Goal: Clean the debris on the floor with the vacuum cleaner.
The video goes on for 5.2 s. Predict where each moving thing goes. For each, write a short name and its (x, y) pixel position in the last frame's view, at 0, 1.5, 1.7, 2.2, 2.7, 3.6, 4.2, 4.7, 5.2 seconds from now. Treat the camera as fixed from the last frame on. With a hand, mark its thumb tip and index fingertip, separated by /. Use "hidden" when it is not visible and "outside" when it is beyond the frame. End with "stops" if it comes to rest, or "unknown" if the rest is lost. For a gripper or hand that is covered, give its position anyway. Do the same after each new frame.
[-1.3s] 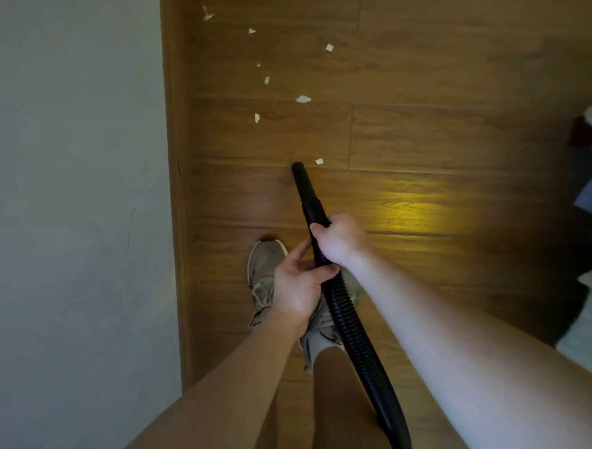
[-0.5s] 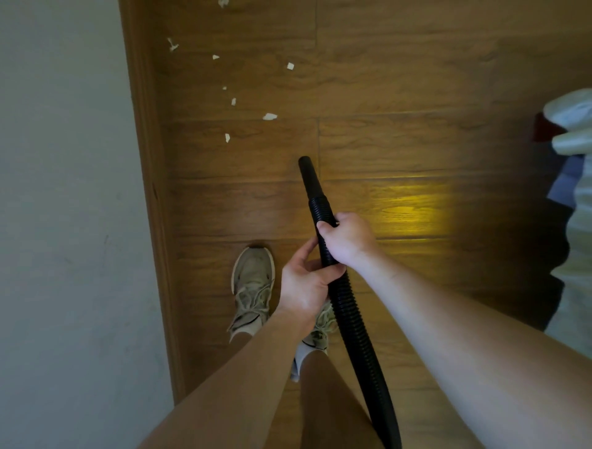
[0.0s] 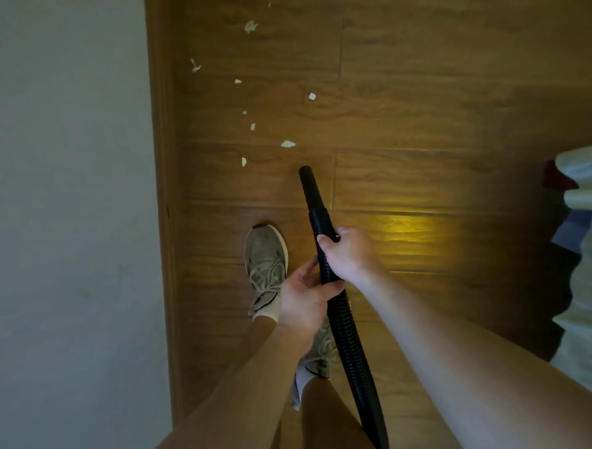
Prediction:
black vacuum hose with nozzle: (337, 298) (293, 260) (296, 253) (310, 224) (342, 210) (315, 206) (287, 176) (261, 142) (251, 109)
left hand: (343, 284)/(319, 254) (289, 242)/(280, 224) (291, 235)/(280, 216) (308, 204)/(294, 185) (347, 188)/(329, 170) (315, 189)/(303, 168) (287, 157)/(275, 141) (258, 121)/(250, 109) (239, 79)/(235, 69)
right hand: (321, 231)/(323, 233) (260, 203)/(271, 211) (262, 195)/(272, 204) (278, 164)/(285, 174) (321, 145)/(325, 157) (289, 146)/(296, 159) (259, 120)/(267, 131) (230, 89)/(243, 104) (214, 58)/(232, 74)

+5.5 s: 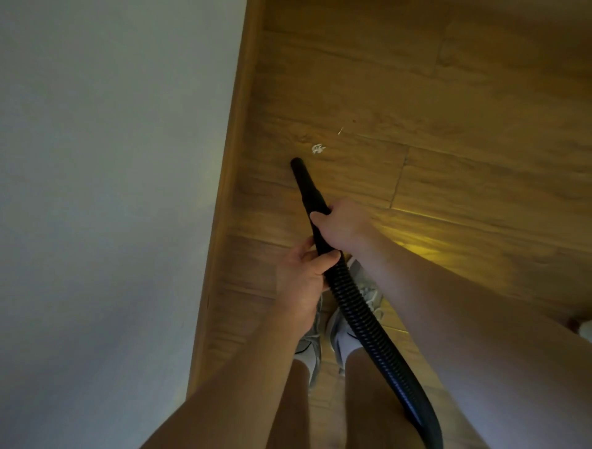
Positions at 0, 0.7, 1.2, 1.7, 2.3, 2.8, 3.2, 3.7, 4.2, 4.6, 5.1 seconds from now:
black vacuum hose with nozzle: (338, 275) (380, 261) (389, 243) (360, 201) (360, 203) (373, 263) (354, 303) (320, 349) (316, 391) (313, 436) outside
left hand: (338, 255)/(332, 235) (387, 235)/(373, 215) (396, 218)/(381, 197) (364, 174)/(353, 154) (367, 176)/(354, 155) (374, 238)/(360, 222) (351, 282)/(346, 264) (312, 332)/(306, 315) (305, 378)/(296, 363) (299, 424)/(294, 412) outside/(273, 439)
right hand: (312, 210)/(323, 220) (359, 189)/(364, 203) (369, 170)/(374, 185) (341, 130)/(350, 149) (342, 130)/(346, 147) (342, 197)/(346, 202) (321, 238)/(324, 239) (282, 292)/(290, 287) (278, 341)/(283, 335) (271, 386)/(278, 381) (253, 417)/(259, 411)

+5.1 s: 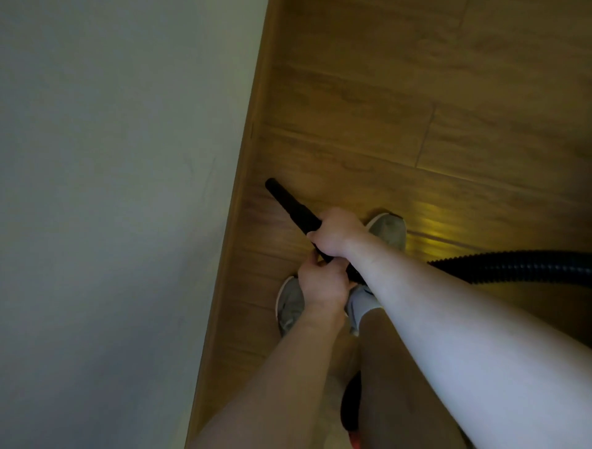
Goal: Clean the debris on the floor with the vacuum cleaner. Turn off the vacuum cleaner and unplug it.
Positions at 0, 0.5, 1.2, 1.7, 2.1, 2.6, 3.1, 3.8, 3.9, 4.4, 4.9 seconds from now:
black vacuum hose with nozzle: (354, 272) (321, 361) outside outside outside outside outside outside outside outside outside
left hand: (343, 258)/(340, 242) (327, 305)/(317, 285) (315, 354)/(304, 333) (292, 401)/(284, 380) (270, 447)/(262, 418) outside/(265, 445) outside/(272, 433) outside/(278, 440) outside/(278, 439) outside/(281, 436) outside/(288, 434)
right hand: (311, 232)/(316, 232) (292, 275)/(298, 273) (282, 323)/(285, 317) (262, 363)/(267, 360) (244, 405)/(251, 393) (248, 423)/(252, 404) (285, 440)/(302, 408) outside outside outside outside

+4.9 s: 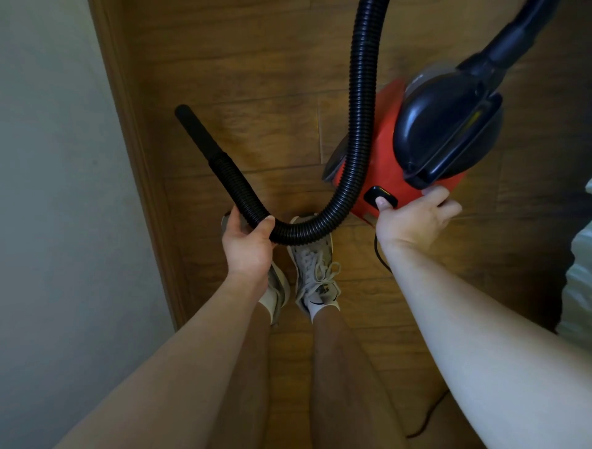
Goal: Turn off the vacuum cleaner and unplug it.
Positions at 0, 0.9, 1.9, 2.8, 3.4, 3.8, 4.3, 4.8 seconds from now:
black vacuum hose with nozzle: (326, 222) (338, 215) (307, 169) hidden hidden hidden hidden hidden
left hand: (270, 219)/(245, 199) (273, 215)/(248, 197) (268, 194)/(260, 198) (246, 174)/(220, 170) (250, 189)/(241, 155) (267, 194)/(259, 152) (202, 111)/(190, 45) unknown
right hand: (379, 197)/(425, 192) (382, 198)/(426, 190) (381, 200)/(426, 190) (375, 220)/(406, 199) (380, 228)/(388, 190) (407, 225)/(413, 183) (536, 139)/(542, 75) unknown

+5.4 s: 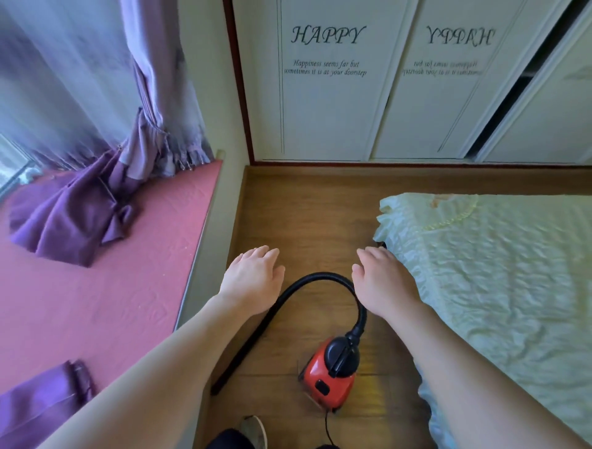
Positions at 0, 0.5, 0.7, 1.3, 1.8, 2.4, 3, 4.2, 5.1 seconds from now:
left hand: (279, 262)/(273, 256) (302, 197)/(293, 176) (320, 179)/(311, 158) (343, 135)/(341, 117) (417, 154)/(427, 134) outside unknown
right hand: (359, 263)/(361, 256) (405, 201)/(405, 192) (428, 186)/(426, 176) (459, 161)/(458, 165) (573, 219)/(577, 222) unknown

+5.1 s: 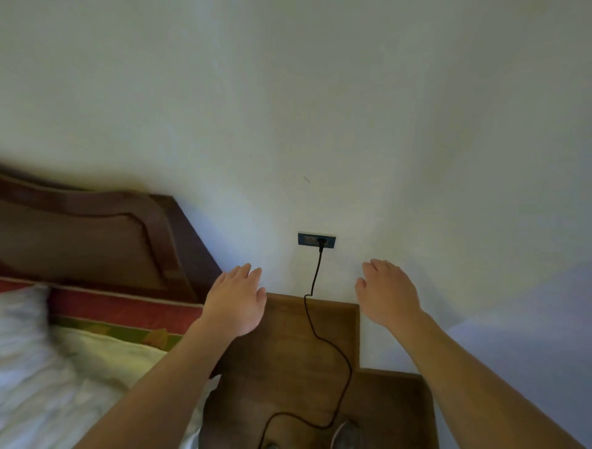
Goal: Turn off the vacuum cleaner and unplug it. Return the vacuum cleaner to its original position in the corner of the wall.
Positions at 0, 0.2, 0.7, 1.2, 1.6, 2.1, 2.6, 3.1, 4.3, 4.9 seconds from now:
black power cord with plug: (321, 243) (321, 243) (321, 243) (321, 243) (321, 243) (320, 243) (319, 271) (311, 281) (167, 395) outside
left hand: (266, 283)/(261, 263) (279, 287)/(274, 271) (304, 284)/(299, 270) (315, 286)/(315, 281) (314, 291)/(317, 290) (311, 293)/(314, 293) (307, 324)/(309, 324) (306, 337)/(308, 332) outside/(204, 446) outside
right hand: (362, 274)/(365, 271) (349, 270)/(351, 263) (325, 257)/(330, 250) (322, 246)/(316, 252) (321, 247)/(315, 250) (322, 247)/(316, 250) (319, 277)/(312, 280) (312, 287)/(306, 288) (168, 409)/(163, 418) outside

